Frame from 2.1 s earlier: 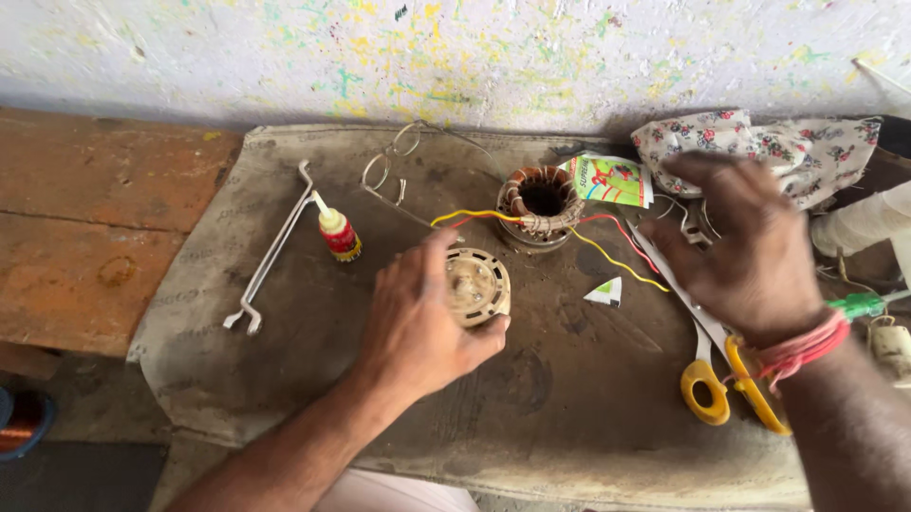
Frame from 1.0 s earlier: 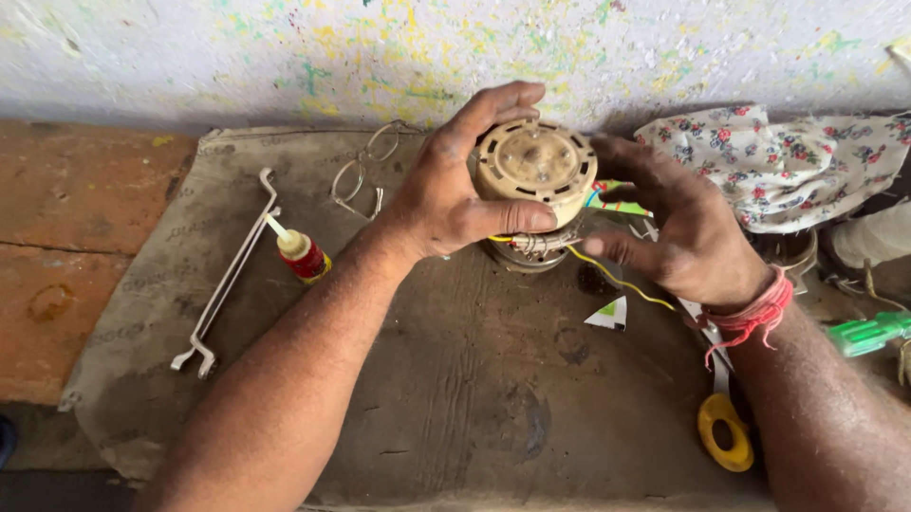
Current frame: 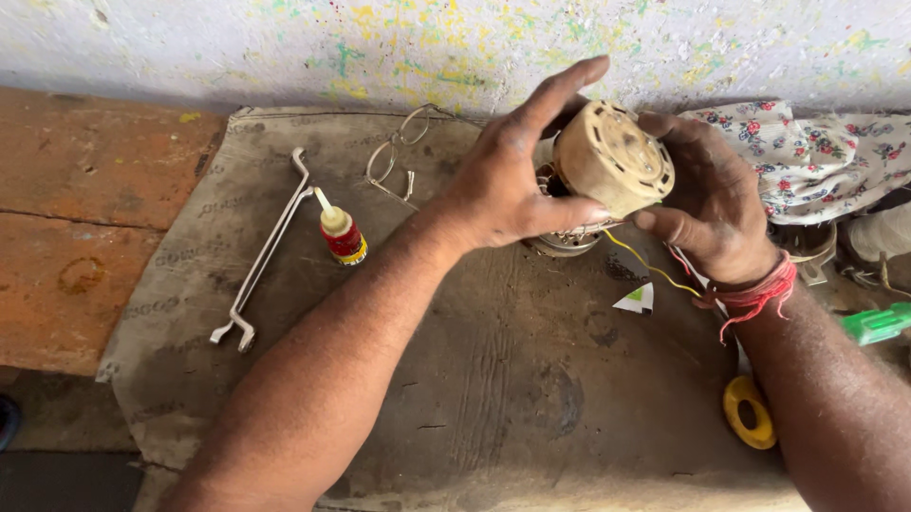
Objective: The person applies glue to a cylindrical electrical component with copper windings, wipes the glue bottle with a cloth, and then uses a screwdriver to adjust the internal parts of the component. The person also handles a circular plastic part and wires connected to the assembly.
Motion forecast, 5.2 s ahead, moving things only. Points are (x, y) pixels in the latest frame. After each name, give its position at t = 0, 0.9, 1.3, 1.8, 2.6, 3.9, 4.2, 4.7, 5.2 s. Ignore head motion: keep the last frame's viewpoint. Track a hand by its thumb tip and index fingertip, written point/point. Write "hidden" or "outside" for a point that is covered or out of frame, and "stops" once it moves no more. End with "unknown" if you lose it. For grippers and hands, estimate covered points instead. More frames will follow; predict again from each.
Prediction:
round beige slotted motor cover: (613, 158) (623, 158) (622, 141) (615, 161) (589, 184) (592, 185) (586, 185) (597, 176) (596, 180)
short red and yellow wire pair: (524, 226) (524, 226) (524, 226) (524, 226) (524, 226) (505, 234) (518, 226) (526, 208) (527, 184)
left hand: (605, 221)/(603, 61) (599, 176)/(592, 75) (625, 206)/(608, 82) (593, 154)/(588, 105) (538, 168)/(551, 139) (496, 226)/(492, 219) (519, 256)/(500, 220) (516, 214)/(522, 203) (515, 222)/(552, 185)
right hand: (642, 227)/(650, 127) (607, 215)/(691, 92) (599, 213)/(694, 91) (614, 224)/(688, 94) (596, 241)/(636, 133) (590, 252)/(609, 154) (584, 252)/(609, 155) (598, 242)/(617, 149) (591, 251)/(616, 154)

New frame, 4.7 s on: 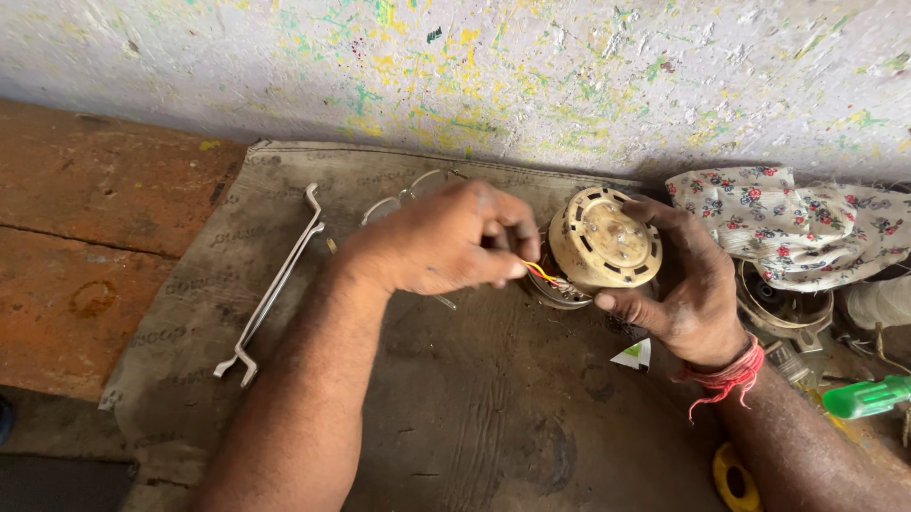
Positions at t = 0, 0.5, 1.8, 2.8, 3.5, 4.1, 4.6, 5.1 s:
round beige slotted motor cover: (605, 240) (604, 245) (657, 222) (668, 243) (656, 246) (630, 254) (617, 254) (622, 247)
short red and yellow wire pair: (534, 269) (538, 253) (563, 214) (640, 243) (642, 252) (627, 263) (620, 254) (617, 227)
left hand: (524, 276)/(530, 264) (523, 292)/(561, 256) (566, 232)/(579, 222) (594, 262)/(601, 258) (597, 272)/(602, 268) (593, 279)/(606, 273) (586, 272)/(586, 273) (536, 288)/(531, 236)
right hand: (603, 306)/(626, 216) (596, 315)/(624, 221) (656, 286)/(687, 195) (658, 329)/(719, 205) (649, 330)/(700, 204) (622, 338)/(681, 215) (610, 338)/(658, 213) (608, 323)/(656, 213)

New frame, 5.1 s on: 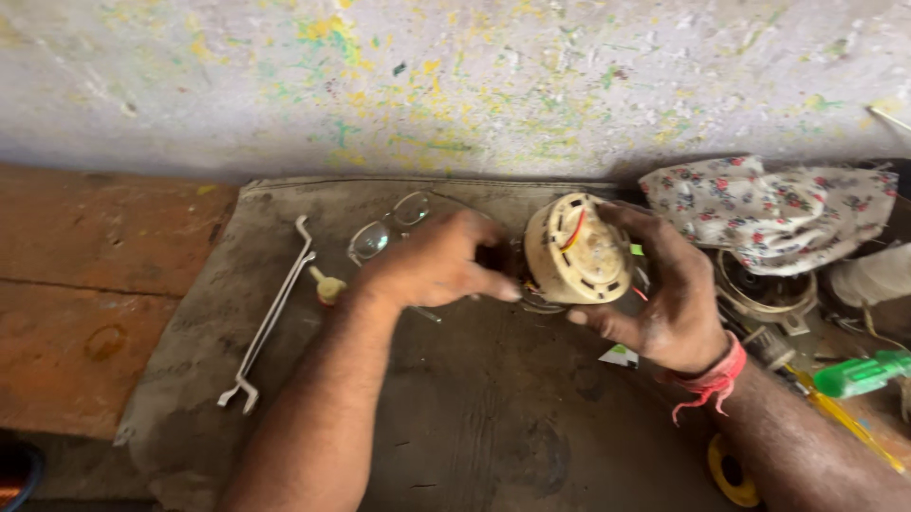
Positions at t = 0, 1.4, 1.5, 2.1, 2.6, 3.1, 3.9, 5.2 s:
round beige slotted motor cover: (579, 249) (550, 256) (552, 258) (554, 256) (557, 260) (558, 248) (558, 248) (543, 230)
short red and yellow wire pair: (574, 230) (509, 218) (509, 218) (509, 218) (531, 208) (519, 203) (516, 205) (480, 209)
long red and yellow wire pair: (641, 294) hidden hidden hidden (605, 306) (617, 287) (649, 287) (630, 260)
wire-rimmed eyeglasses: (390, 225) (390, 225) (390, 225) (350, 233) stops
left hand: (510, 295)/(503, 246) (510, 318)/(507, 209) (504, 304)/(504, 207) (524, 307)/(520, 212) (552, 318)/(548, 188) (562, 298)/(555, 185) (564, 301)/(559, 188) (531, 251)/(543, 182)
right hand: (574, 322)/(606, 213) (552, 312)/(570, 219) (557, 312)/(571, 221) (558, 315)/(581, 234) (611, 330)/(610, 286) (627, 302)/(628, 292) (642, 321)/(631, 299) (625, 253)/(625, 232)

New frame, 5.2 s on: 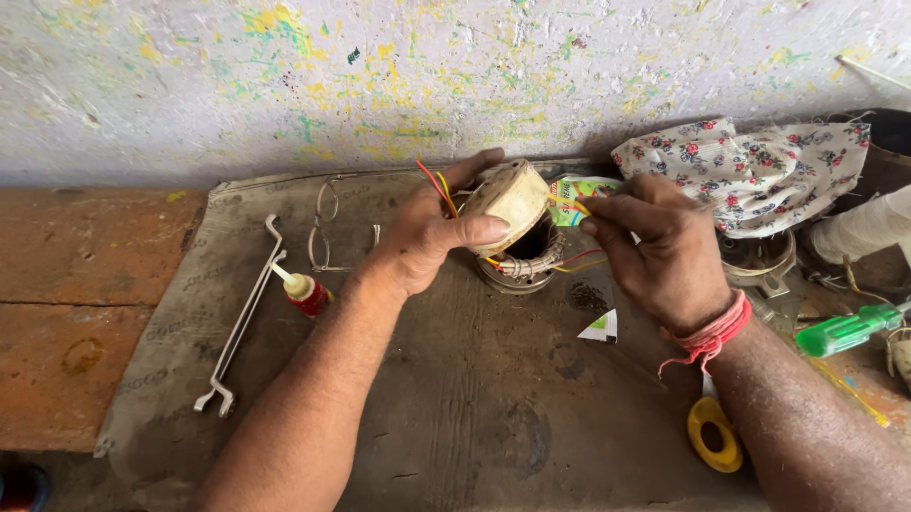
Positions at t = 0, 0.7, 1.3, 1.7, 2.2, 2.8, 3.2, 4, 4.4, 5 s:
round beige slotted motor cover: (505, 208) (505, 205) (499, 218) (492, 220) (495, 225) (496, 227) (496, 227) (501, 230) stops
short red and yellow wire pair: (441, 191) (436, 193) (444, 213) (440, 215) (442, 220) (444, 221) (448, 223) (457, 223) stops
long red and yellow wire pair: (582, 228) (554, 256) (553, 269) (551, 272) (547, 274) (549, 272) (556, 267) (565, 264) (566, 265) (558, 270)
left hand: (491, 228)/(505, 160) (500, 244)/(501, 147) (505, 279)/(496, 146) (500, 281)/(490, 151) (503, 286)/(498, 156) (505, 287)/(498, 158) (507, 290)/(501, 161) stops
right hand: (590, 225)/(588, 204) (559, 216)/(567, 209) (562, 230)/(550, 218) (567, 233)/(552, 224) (558, 236)/(541, 219) (559, 234)/(545, 220) (571, 219)/(538, 213) (575, 239)/(570, 225) (578, 225)/(559, 218) (572, 226)/(551, 226)

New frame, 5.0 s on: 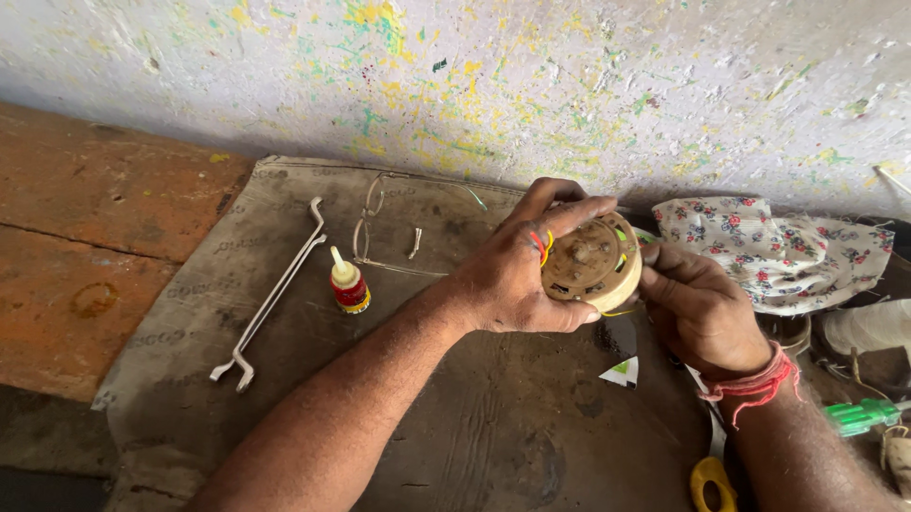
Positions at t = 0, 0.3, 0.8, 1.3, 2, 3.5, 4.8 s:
long red and yellow wire pair: (621, 310) (612, 315) (619, 266) (614, 312) (613, 312) (650, 280) (627, 255)
right hand: (643, 271)/(621, 267) (641, 267)/(621, 267) (628, 283)/(622, 271) (637, 273)/(614, 268) (635, 275)/(613, 266) (635, 289)/(647, 262) (622, 289)/(625, 280)

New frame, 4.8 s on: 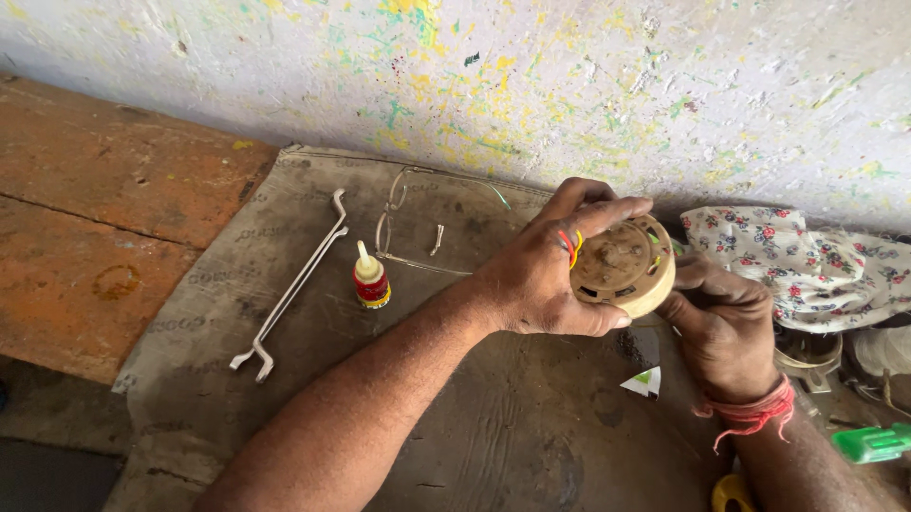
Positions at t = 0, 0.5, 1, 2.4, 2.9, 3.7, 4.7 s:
round beige slotted motor cover: (622, 266) (626, 265) (626, 266) (611, 270) (604, 272) (615, 276) (611, 269)
short red and yellow wire pair: (572, 247) (572, 246) (570, 248) (584, 215) (660, 238) stops
long red and yellow wire pair: (656, 262) (657, 267) (659, 265) (643, 227) (626, 218) (685, 255) (667, 248)
left hand: (615, 328)/(647, 203) (618, 324)/(647, 204) (616, 326)/(646, 205) (615, 204)/(625, 199) (500, 142)/(491, 78) (606, 330)/(605, 213) (598, 331)/(588, 223)
right hand: (652, 296)/(656, 288) (649, 297)/(658, 294) (649, 298)/(660, 305) (665, 304)/(671, 288) (677, 296)/(678, 261) (663, 268)/(671, 271) (619, 326)/(628, 238)

